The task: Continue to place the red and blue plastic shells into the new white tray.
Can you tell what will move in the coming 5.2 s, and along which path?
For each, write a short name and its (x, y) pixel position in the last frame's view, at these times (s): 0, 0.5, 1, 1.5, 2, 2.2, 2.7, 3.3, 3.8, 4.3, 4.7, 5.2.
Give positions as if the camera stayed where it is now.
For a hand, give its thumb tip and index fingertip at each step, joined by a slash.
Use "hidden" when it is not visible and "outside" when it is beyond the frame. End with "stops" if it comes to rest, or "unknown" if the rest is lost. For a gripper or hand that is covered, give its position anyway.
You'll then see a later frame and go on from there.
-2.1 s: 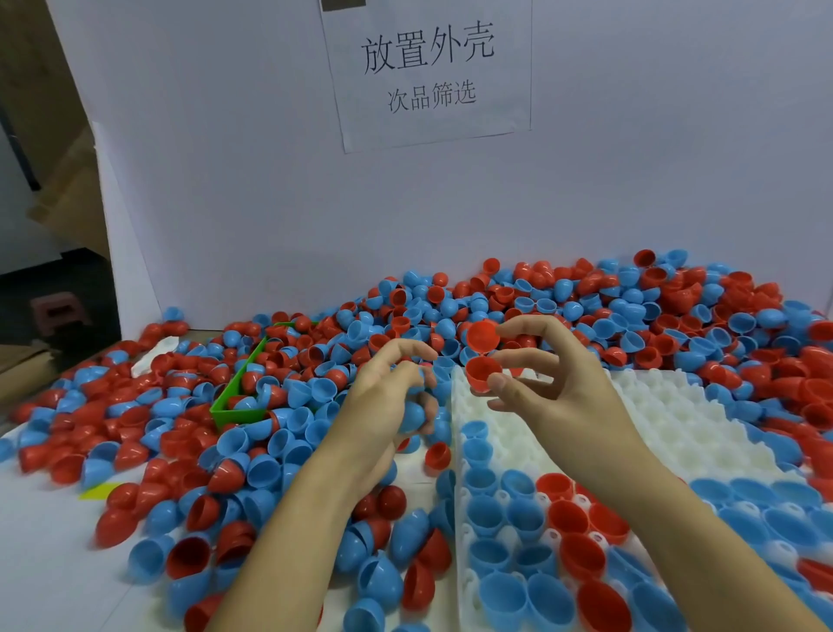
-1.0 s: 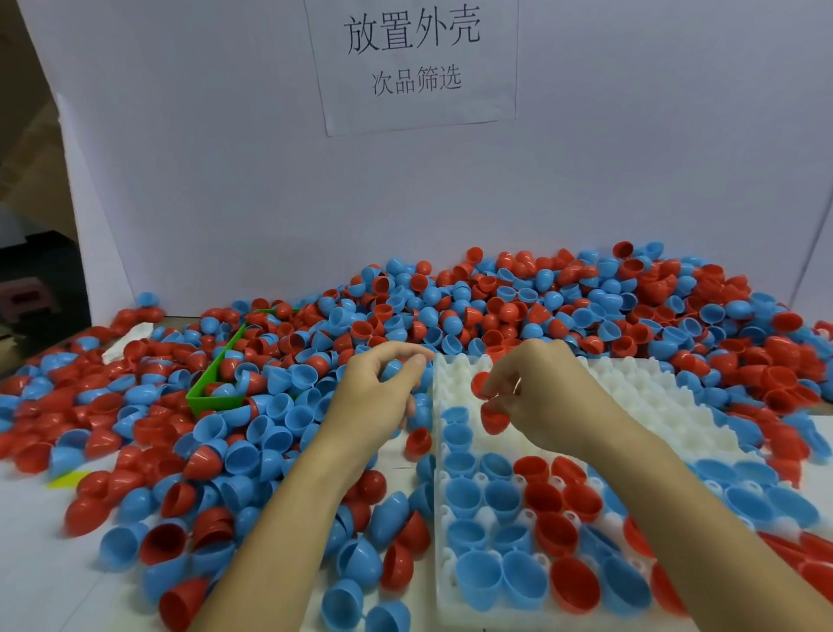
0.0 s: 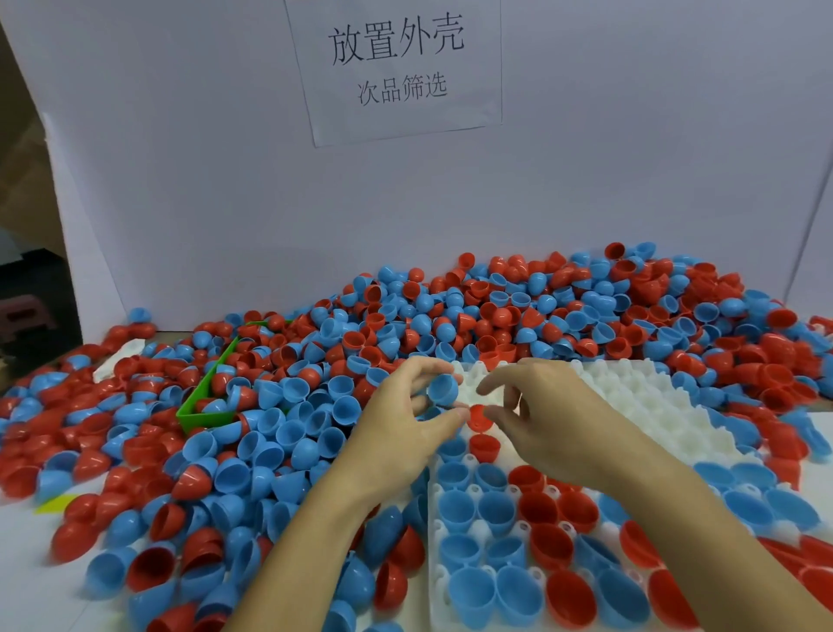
blue hinged plastic shell: (441, 391) (493, 406) (514, 389) (523, 425) (519, 423) (513, 439) stops
red hinged plastic shell: hidden hidden hidden hidden hidden hidden hidden hidden (407, 468) (416, 465) (405, 436) (470, 410)
left hand: (469, 409)/(459, 366) (505, 439)/(511, 358) (505, 423)/(494, 355) (444, 380)/(436, 348) (429, 377)/(430, 357) (425, 381)/(429, 367) (387, 399)/(398, 400) (414, 406)/(405, 418) (314, 296)/(271, 290) (413, 449)/(426, 435) (398, 432)/(417, 417) (464, 422)/(479, 396)
right hand: (478, 403)/(471, 385) (487, 399)/(501, 415) (515, 382)/(511, 386) (518, 414)/(529, 431) (512, 413)/(515, 407) (513, 430)/(509, 419) (523, 404)/(517, 410) (522, 384)/(508, 384) (528, 385)/(512, 386) (530, 386)/(515, 387) (525, 386)/(510, 389) (462, 425)/(450, 400)

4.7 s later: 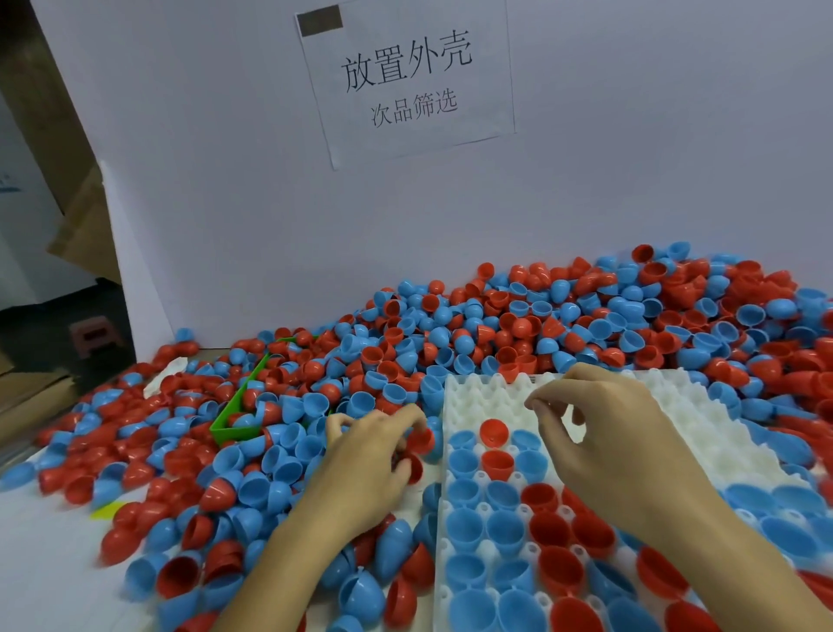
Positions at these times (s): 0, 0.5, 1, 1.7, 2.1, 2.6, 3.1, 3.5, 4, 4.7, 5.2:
red hinged plastic shell: (415, 452) (472, 428) (583, 400) (563, 455) stops
blue hinged plastic shell: hidden hidden hidden hidden hidden hidden hidden (389, 448) (393, 437) (475, 436) (600, 443)
left hand: (412, 447)/(429, 433) (472, 439)/(483, 413) (433, 413)/(443, 411) (402, 418)/(415, 424) (388, 416)/(399, 423) (390, 415)/(403, 422) (372, 412)/(385, 418) (395, 432)/(399, 419) (408, 434)/(396, 417) (497, 463)/(487, 412) (436, 427)/(433, 399)
right hand: (534, 403)/(520, 405) (468, 443)/(456, 417) (583, 400)/(573, 390) (569, 440)/(555, 434) (572, 443)/(556, 439) (577, 439)/(560, 441) (502, 434)/(494, 429) (487, 416)/(480, 394) (510, 412)/(490, 398) (486, 419)/(483, 430) (597, 438)/(598, 432)

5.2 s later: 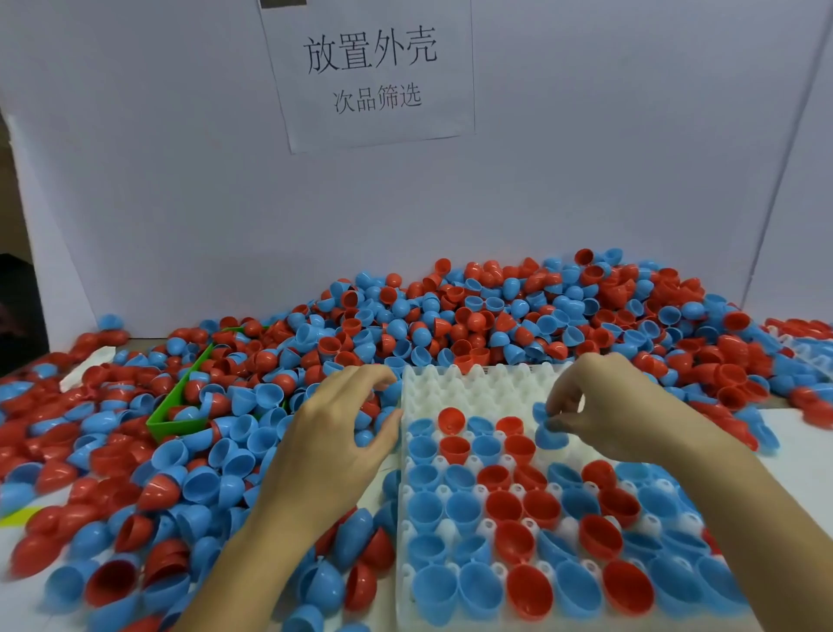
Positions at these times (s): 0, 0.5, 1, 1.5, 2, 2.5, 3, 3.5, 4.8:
blue hinged plastic shell: hidden hidden (391, 497) (391, 497) (384, 488) (428, 420) (500, 395) (593, 423) (576, 435)
left hand: (398, 414)/(397, 386) (379, 410)/(385, 390) (354, 404)/(362, 405) (378, 450)/(396, 444) (388, 473)/(395, 441) (426, 416)/(418, 386) (412, 402)/(397, 371) (377, 397)/(373, 377) (389, 516)/(397, 488)
right hand: (545, 422)/(545, 416) (552, 428)/(534, 426) (552, 431)/(534, 432) (545, 423)/(526, 404) (530, 390)/(509, 376) (435, 425)/(419, 396) (497, 397)/(489, 379) (586, 422)/(579, 406) (575, 393)/(562, 392)

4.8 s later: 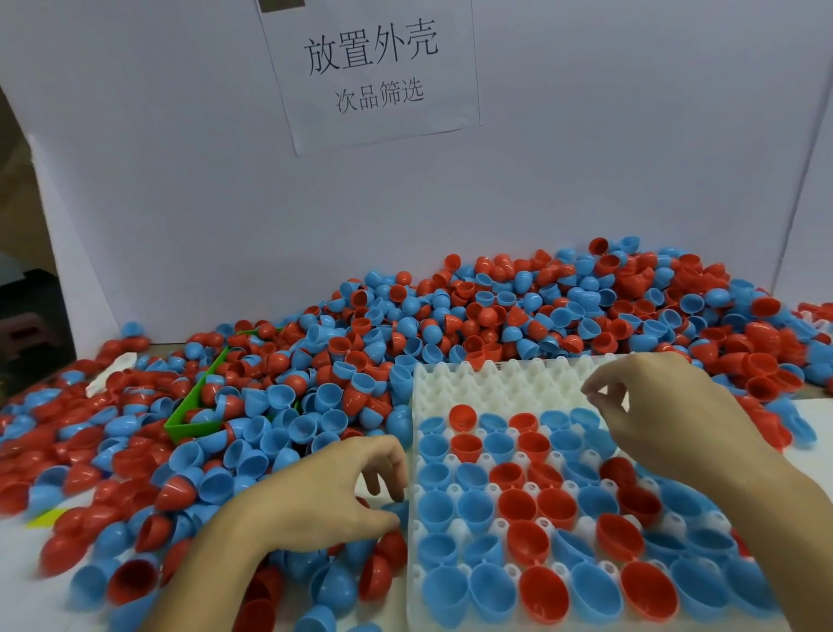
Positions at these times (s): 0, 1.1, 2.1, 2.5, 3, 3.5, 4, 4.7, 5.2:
blue plastic shell: (393, 515) (353, 401) hidden hidden hidden hidden hidden hidden hidden
red hinged plastic shell: (383, 563) (383, 563) (381, 586) (382, 552) (395, 420) (467, 398) (609, 383) (625, 431) (624, 430)
left hand: (400, 515)/(408, 487) (351, 385)/(363, 372) (398, 547)/(424, 523) (390, 517)/(399, 517) (380, 410)/(393, 423) (460, 413)/(460, 403) (434, 407)/(433, 401) (406, 404)/(412, 398) (382, 398)/(394, 396)
right hand: (592, 387)/(578, 386) (515, 396)/(493, 392) (520, 400)/(498, 398) (518, 400)/(495, 394) (438, 444)/(416, 441) (467, 403)/(458, 403) (613, 374)/(597, 371) (637, 431)/(604, 417) (645, 428)/(614, 419)

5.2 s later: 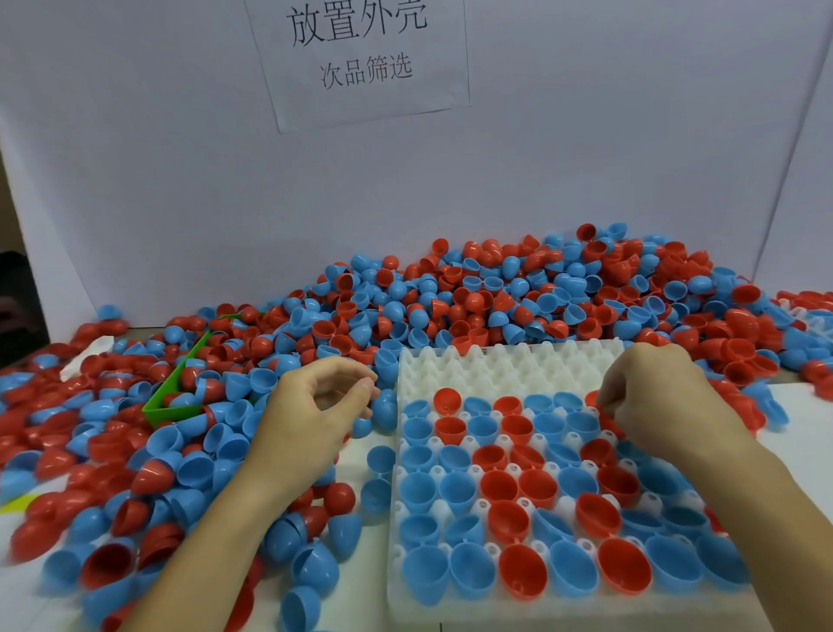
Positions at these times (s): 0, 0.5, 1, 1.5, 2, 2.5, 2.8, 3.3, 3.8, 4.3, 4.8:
blue hinged plastic shell: (377, 480) (377, 480) (354, 428) (431, 390) (471, 379) (659, 388) (640, 412) stops
left hand: (365, 381)/(377, 379) (377, 432)/(390, 426) (339, 404)/(350, 403) (412, 384)/(432, 373) (432, 383)/(452, 371) (336, 361)/(363, 361) (341, 368)/(368, 366) (340, 370)/(364, 367) (333, 375)/(356, 373) (335, 369)/(343, 352) (353, 362)/(356, 356)
right hand: (626, 411)/(597, 402) (629, 407)/(598, 394) (580, 352)/(562, 348) (428, 398)/(434, 415) (471, 369)/(463, 367) (647, 384)/(637, 377) (651, 404)/(623, 404) (633, 405)/(614, 396) (636, 414)/(615, 406) (646, 394)/(609, 393) (556, 340)/(533, 331)

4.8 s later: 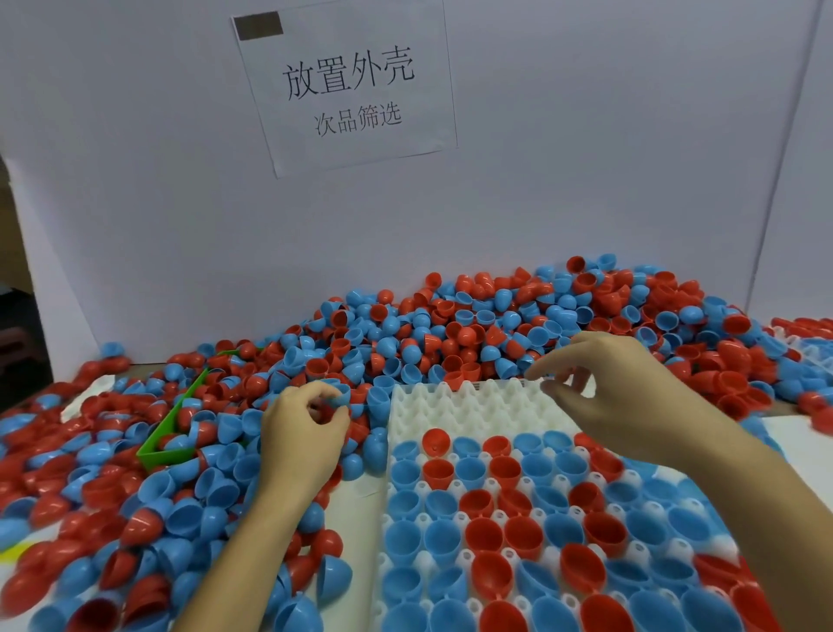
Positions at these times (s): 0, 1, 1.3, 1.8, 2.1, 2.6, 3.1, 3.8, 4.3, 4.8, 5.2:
blue hinged plastic shell: (335, 396) (484, 410) (490, 412) (671, 428) (665, 449) (663, 448) (664, 447) hidden hidden hidden hidden
red plastic half shell: hidden hidden hidden (363, 493) (363, 493) (363, 493) (363, 493) (357, 463) (221, 369) hidden hidden
left hand: (342, 403)/(345, 397) (468, 459)/(500, 417) (472, 441)/(472, 412) (386, 403)/(391, 388) (379, 407)/(388, 392) (323, 408)/(337, 406) (366, 442)/(371, 436) (390, 467)/(368, 455) (236, 375)/(232, 355) (337, 380)/(344, 364) (307, 367)/(324, 354)
right hand: (540, 381)/(517, 372) (488, 424)/(477, 412) (496, 409)/(492, 420) (657, 423)/(656, 422) (657, 444)/(645, 442) (657, 450)/(633, 439) (659, 406)/(625, 403) (520, 404)/(497, 389) (532, 401)/(512, 387) (524, 406)/(497, 396) (518, 404)/(491, 394)

